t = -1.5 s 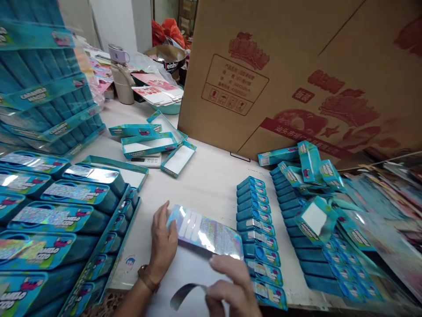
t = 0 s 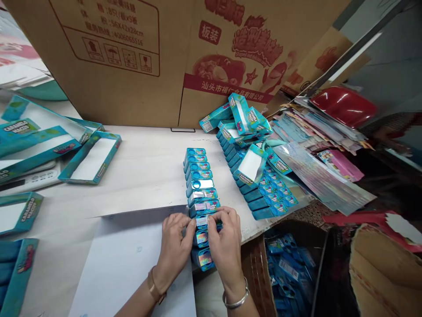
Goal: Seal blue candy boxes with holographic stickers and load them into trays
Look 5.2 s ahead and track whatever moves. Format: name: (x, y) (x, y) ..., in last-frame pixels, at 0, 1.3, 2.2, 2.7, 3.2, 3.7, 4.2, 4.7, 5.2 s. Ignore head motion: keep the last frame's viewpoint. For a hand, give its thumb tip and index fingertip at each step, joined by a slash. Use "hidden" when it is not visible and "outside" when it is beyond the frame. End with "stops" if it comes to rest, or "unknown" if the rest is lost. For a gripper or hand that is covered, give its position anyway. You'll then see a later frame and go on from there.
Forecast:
holographic sticker sheet: (142, 212) (118, 243) (119, 254) (116, 257) (107, 213) (101, 194) stops
holographic sticker strip: hidden hidden hidden hidden (145, 238) (185, 203) (196, 183) stops
holographic sticker strip: hidden hidden hidden hidden hidden (194, 222) (200, 206) stops
left hand: (195, 220)/(195, 232) (122, 232)/(137, 223) (124, 266)/(132, 247) (130, 267)/(136, 247) (84, 217)/(100, 215) (186, 215)/(185, 205) (189, 179)/(188, 193) (190, 181)/(189, 195) (192, 196)/(196, 189)
right hand: (214, 216)/(212, 222) (142, 230)/(140, 215) (137, 235)/(129, 228) (135, 236)/(128, 239) (160, 224)/(168, 230) (196, 196)/(200, 202) (206, 177)/(207, 184) (205, 181)/(205, 185) (205, 181)/(207, 182)

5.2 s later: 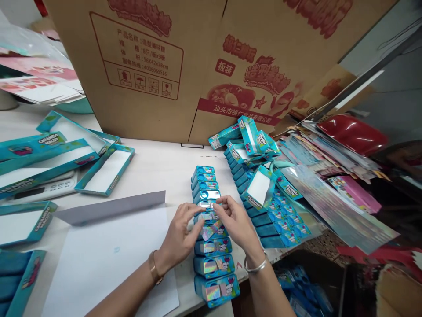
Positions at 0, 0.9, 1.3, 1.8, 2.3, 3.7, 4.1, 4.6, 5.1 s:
holographic sticker sheet: (112, 208) (112, 208) (112, 208) (112, 208) (112, 208) (112, 208) (112, 208) (99, 237) (96, 249)
holographic sticker strip: (211, 231) (212, 231) (214, 232) (214, 233) (224, 241) (205, 193) (203, 198) hidden hidden
left hand: (202, 219)/(206, 211) (214, 251)/(211, 218) (214, 251)/(212, 217) (208, 240)/(213, 222) (203, 236)/(207, 214) (200, 191)/(196, 199) (189, 203)/(189, 199) (113, 224)/(138, 219) (131, 236)/(143, 218)
right hand: (216, 204)/(217, 204) (224, 224)/(218, 220) (228, 227)/(225, 234) (223, 228)/(230, 240) (235, 233)/(235, 243) (214, 189)/(213, 192) (219, 191)/(217, 183) (144, 229)/(142, 230) (139, 221)/(135, 218)

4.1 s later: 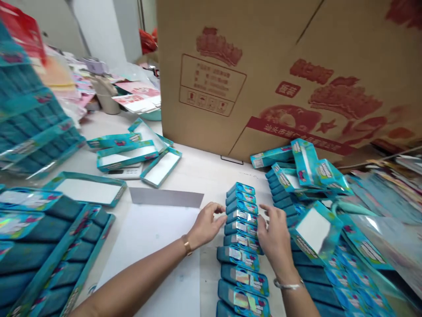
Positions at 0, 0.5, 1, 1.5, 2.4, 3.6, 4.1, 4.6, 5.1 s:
holographic sticker sheet: (166, 197) (150, 219) (148, 228) (153, 233) (155, 233) (155, 216) (159, 196) stops
holographic sticker strip: hidden hidden hidden hidden hidden (167, 237) (221, 220) (244, 200) (241, 200)
holographic sticker strip: hidden hidden hidden hidden hidden (179, 252) (231, 251) (240, 233) (245, 222)
left hand: (225, 216)/(225, 212) (162, 212)/(178, 215) (174, 229)/(182, 216) (178, 235)/(187, 223) (175, 233)/(186, 221) (172, 231)/(180, 217) (217, 223)/(221, 226) (238, 194)/(233, 207) (235, 195)/(230, 206)
right hand: (260, 214)/(258, 204) (182, 226)/(180, 226) (180, 217)/(177, 214) (185, 226)/(180, 211) (182, 235)/(175, 225) (182, 227)/(184, 235) (242, 214)/(236, 219) (253, 196)/(253, 204) (249, 198)/(249, 206)

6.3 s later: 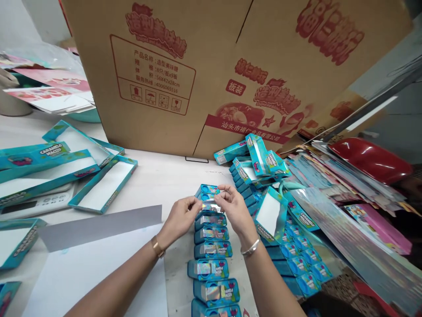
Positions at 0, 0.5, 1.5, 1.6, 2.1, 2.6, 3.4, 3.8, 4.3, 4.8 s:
holographic sticker sheet: (102, 227) (102, 227) (102, 227) (102, 227) (92, 264) (88, 271) (97, 254) (97, 232) stops
holographic sticker strip: (210, 206) (206, 196) (202, 202) hidden hidden hidden hidden hidden hidden hidden
holographic sticker strip: hidden hidden hidden hidden hidden hidden (133, 247) (168, 231) (206, 188) (206, 186)
left hand: (204, 200)/(199, 213) (199, 193)/(196, 202) (194, 222)/(195, 202) (181, 225)/(184, 211) (129, 243)/(138, 233) (123, 254)/(128, 234) (112, 251)/(140, 240) (160, 237)/(173, 229) (198, 182)/(196, 189) (199, 181)/(197, 188)
right hand: (214, 192)/(218, 188) (215, 193)/(213, 187) (214, 197)/(208, 189) (199, 196)/(196, 185) (136, 259)/(135, 258) (140, 243)/(135, 239) (148, 245)/(149, 249) (182, 221)/(189, 225) (214, 184)/(214, 190) (213, 185)/(214, 190)

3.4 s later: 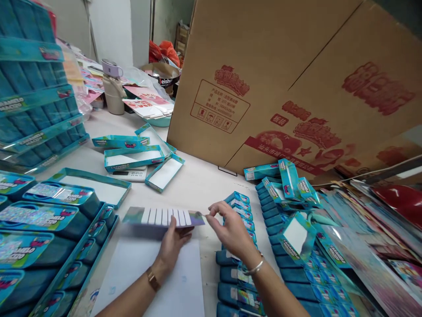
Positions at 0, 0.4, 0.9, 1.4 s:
holographic sticker sheet: (163, 217) (165, 202) stops
holographic sticker strip: (200, 215) (224, 211) (242, 194) (240, 193)
left hand: (177, 217)/(189, 218) (222, 212)/(222, 214) (237, 187)/(233, 193) (235, 187)/(232, 193)
right hand: (210, 216)/(211, 219) (237, 206)/(239, 212) (249, 192)/(249, 197) (246, 194)/(246, 198)

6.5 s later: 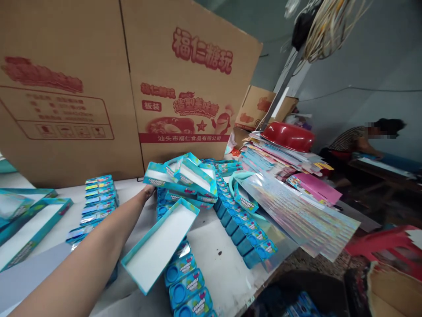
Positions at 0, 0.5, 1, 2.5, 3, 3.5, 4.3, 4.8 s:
holographic sticker sheet: (33, 280) (33, 280) (33, 280) outside outside outside outside outside
long row of blue candy boxes: hidden (181, 252) (179, 262) (177, 249) stops
teal cardboard tray: (162, 244) (162, 244) (165, 243) (218, 199) stops

